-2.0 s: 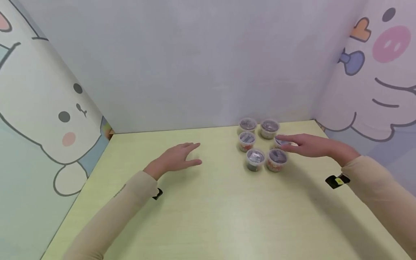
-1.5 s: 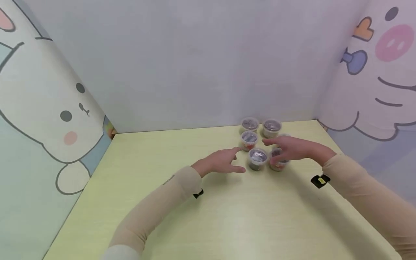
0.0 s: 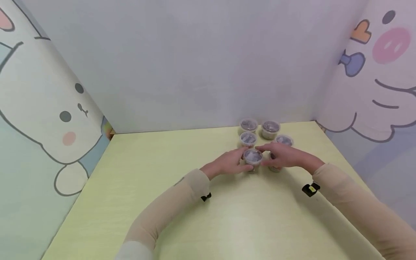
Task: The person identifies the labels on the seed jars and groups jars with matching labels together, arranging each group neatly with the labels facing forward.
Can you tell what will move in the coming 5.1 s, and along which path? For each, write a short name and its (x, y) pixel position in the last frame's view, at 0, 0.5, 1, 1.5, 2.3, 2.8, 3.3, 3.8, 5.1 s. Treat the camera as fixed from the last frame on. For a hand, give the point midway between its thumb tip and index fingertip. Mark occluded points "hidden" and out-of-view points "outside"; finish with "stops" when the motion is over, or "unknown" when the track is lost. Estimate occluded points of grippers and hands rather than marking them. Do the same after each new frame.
seed jar with red label: (253, 158) (246, 153) (235, 137) (220, 133) (217, 135) (217, 135) (217, 134) (215, 135) (211, 136)
left hand: (254, 157) (245, 150) (231, 130) (218, 130) (216, 132) (216, 132) (215, 131) (213, 130) (205, 127)
right hand: (260, 158) (254, 149) (244, 130) (226, 125) (220, 128) (222, 126) (221, 127) (221, 127) (217, 129)

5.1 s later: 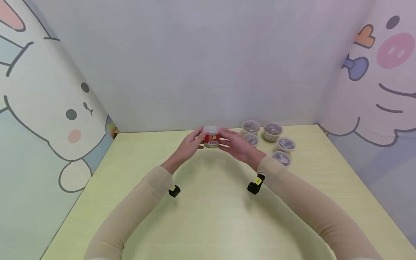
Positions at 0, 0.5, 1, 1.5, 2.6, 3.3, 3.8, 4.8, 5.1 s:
seed jar with red label: (211, 137) (207, 136) (191, 134) (186, 141) (182, 137) stops
left hand: (206, 129) (201, 129) (186, 127) (179, 135) (176, 131) (176, 131) (177, 123) (260, 151) (274, 155)
right hand: (218, 130) (213, 130) (197, 129) (192, 136) (187, 132) (187, 132) (196, 131) (291, 151) (293, 157)

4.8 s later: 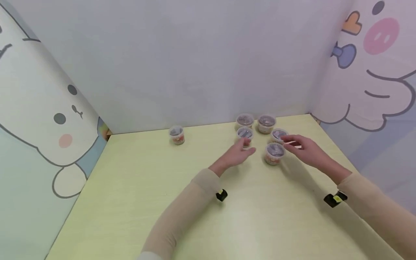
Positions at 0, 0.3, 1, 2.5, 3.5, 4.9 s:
seed jar with red label: (274, 153) (274, 153) (275, 153) (267, 149) (233, 145) (223, 146)
left hand: (255, 144) (268, 148) (273, 149) (263, 140) (228, 136) (217, 138)
right hand: (285, 143) (288, 148) (286, 150) (278, 144) (239, 140) (229, 138)

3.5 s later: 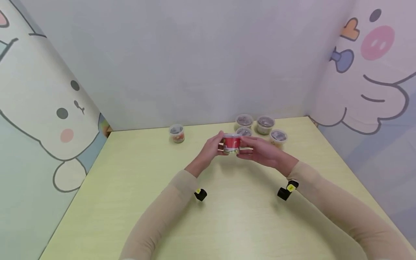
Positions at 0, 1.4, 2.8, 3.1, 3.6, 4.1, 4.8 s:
seed jar with red label: (232, 144) (223, 145) (214, 139) (213, 139) (208, 135) (203, 131) (197, 131)
left hand: (228, 135) (217, 137) (208, 132) (206, 132) (202, 129) (196, 124) (190, 128)
right hand: (239, 139) (229, 137) (221, 133) (220, 133) (214, 130) (208, 127) (201, 127)

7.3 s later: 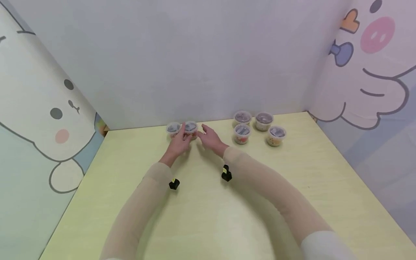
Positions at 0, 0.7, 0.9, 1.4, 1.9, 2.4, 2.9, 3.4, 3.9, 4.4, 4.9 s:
seed jar with orange label: (276, 136) (276, 136) (276, 136) (276, 136) (278, 136) (279, 136) (278, 135) (277, 135) (276, 138) (264, 137) (235, 140)
left hand: (187, 129) (217, 135) (240, 139) (269, 135) (271, 131) (272, 131) (273, 132) (274, 132) (273, 134) (261, 130) (230, 132)
right hand: (200, 128) (245, 122) (263, 121) (287, 122) (286, 127) (285, 126) (285, 128) (285, 128) (284, 132) (272, 130) (241, 129)

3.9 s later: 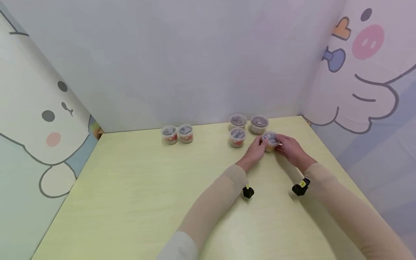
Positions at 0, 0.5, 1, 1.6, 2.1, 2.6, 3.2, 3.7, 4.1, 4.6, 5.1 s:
seed jar with orange label: (270, 142) (258, 141) (230, 143) (204, 147) (205, 148) (205, 148) (205, 148) (204, 147) (205, 147) (203, 146) (201, 147)
left hand: (268, 137) (256, 133) (225, 136) (200, 140) (200, 141) (199, 141) (199, 142) (198, 139) (198, 140) (195, 140) (193, 140)
right hand: (279, 135) (267, 134) (236, 132) (210, 136) (210, 137) (210, 138) (209, 137) (211, 135) (210, 136) stops

